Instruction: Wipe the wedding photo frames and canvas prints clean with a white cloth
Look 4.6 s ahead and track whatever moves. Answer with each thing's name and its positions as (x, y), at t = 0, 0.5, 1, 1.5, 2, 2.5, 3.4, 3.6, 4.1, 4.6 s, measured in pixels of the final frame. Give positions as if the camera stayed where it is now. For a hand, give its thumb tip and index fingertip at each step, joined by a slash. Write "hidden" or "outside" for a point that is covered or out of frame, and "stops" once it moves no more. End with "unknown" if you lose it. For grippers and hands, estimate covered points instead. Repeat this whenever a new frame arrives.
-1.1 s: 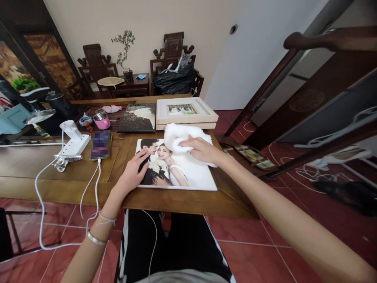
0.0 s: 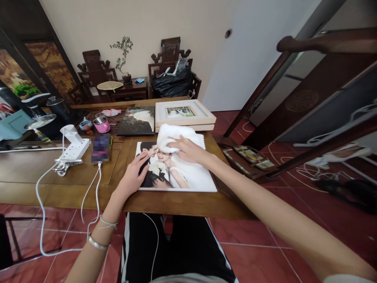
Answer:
white fluffy cloth: (178, 141) (187, 187) (172, 139) (182, 190) (170, 141) (180, 184) (167, 176) (180, 172) (153, 139) (192, 141)
right hand: (181, 151)/(165, 153) (199, 214)/(171, 215) (171, 149)/(157, 152) (193, 218)/(167, 219) (165, 155)/(153, 152) (188, 210)/(163, 210) (173, 199)/(153, 203) (190, 195)/(165, 193) (149, 150)/(139, 151) (196, 149)/(180, 148)

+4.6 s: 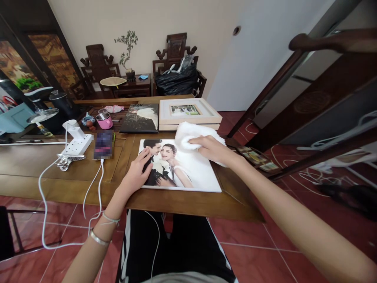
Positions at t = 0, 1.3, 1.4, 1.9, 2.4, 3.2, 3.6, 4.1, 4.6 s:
white fluffy cloth: (197, 140) (204, 158) (212, 178) (197, 146) (207, 172) (198, 148) (196, 179) (188, 140) (195, 184)
right hand: (201, 148)/(185, 147) (223, 178)/(202, 181) (235, 203)/(211, 208) (213, 160)/(194, 162) (227, 197)/(198, 196) (205, 167)/(184, 164) (213, 202)/(190, 205) (195, 154)/(175, 154) (210, 212)/(182, 212)

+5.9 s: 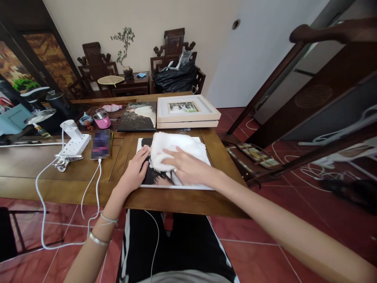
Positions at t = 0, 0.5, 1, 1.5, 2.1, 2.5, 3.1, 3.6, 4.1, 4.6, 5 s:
white fluffy cloth: (177, 152) (175, 151) (178, 161) (171, 145) (182, 156) (165, 171) (160, 139) (182, 138) (211, 181) (196, 142) (202, 153)
right hand: (180, 169)/(160, 166) (178, 170)/(159, 167) (183, 183)/(161, 179) (171, 161)/(156, 158) (179, 178)/(160, 170) (167, 197)/(148, 197) (157, 150)/(144, 149) (181, 147)/(166, 146) (230, 212)/(200, 211) (207, 153)/(187, 152) (216, 174)/(194, 172)

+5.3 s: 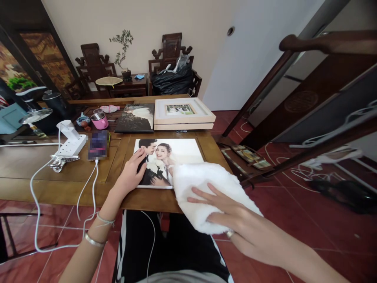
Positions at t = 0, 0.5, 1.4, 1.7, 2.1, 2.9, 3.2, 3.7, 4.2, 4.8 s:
white fluffy cloth: (212, 195) (188, 139) (181, 145) (179, 141) (183, 186) (177, 167) (175, 170) (161, 151) (183, 163) (160, 138)
right hand: (235, 227)/(209, 229) (194, 149)/(178, 149) (186, 160)/(168, 160) (179, 155)/(163, 155) (190, 214)/(165, 211) (178, 194)/(155, 187) (179, 197)/(156, 190) (157, 171)/(145, 166) (183, 187)/(162, 181) (152, 151)/(143, 147)

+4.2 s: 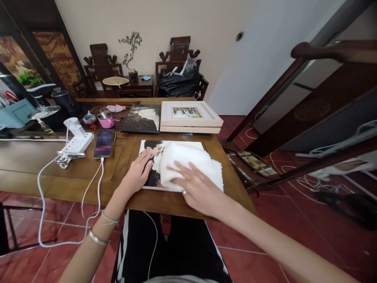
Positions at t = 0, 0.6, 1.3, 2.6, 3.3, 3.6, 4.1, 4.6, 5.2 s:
white fluffy cloth: (190, 166) (167, 139) (209, 181) (218, 167) (274, 130) (287, 167) (296, 155) (222, 167) (215, 167)
wedding photo print with yellow stand: (177, 166) (177, 166) (177, 166) (179, 165) (218, 146) (222, 147) (176, 167) stops
left hand: (152, 162)/(155, 152) (151, 164)/(156, 155) (151, 165)/(155, 154) (145, 156)/(138, 143) (149, 162)/(145, 153) (158, 159)/(162, 158) (140, 150)/(142, 154) (146, 150)/(146, 155) (151, 161)/(143, 154)
right hand: (189, 190)/(168, 182) (158, 152)/(149, 148) (216, 211)/(190, 203) (208, 188)/(194, 182) (222, 159)/(238, 159) (254, 152)/(284, 138) (311, 157)/(321, 146) (231, 192)/(209, 190) (222, 191)/(196, 184)

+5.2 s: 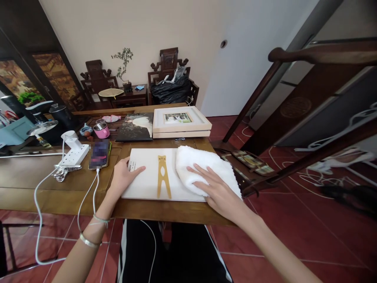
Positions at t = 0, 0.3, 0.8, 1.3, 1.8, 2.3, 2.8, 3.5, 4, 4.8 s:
white fluffy cloth: (206, 171) (204, 170) (191, 161) (190, 161) (194, 173) (190, 157) (199, 180) (183, 156) (177, 162) (174, 170)
left hand: (145, 168)/(138, 162) (145, 173)/(144, 162) (142, 172)/(144, 161) stops
right hand: (215, 194)/(190, 189) (214, 191)/(189, 186) (200, 179)/(178, 181) (201, 180)/(179, 180) (207, 195)/(181, 195) (202, 174)/(180, 174) (211, 203)/(187, 205) (186, 173)/(166, 170) (182, 180)/(160, 177) (177, 190)/(155, 188)

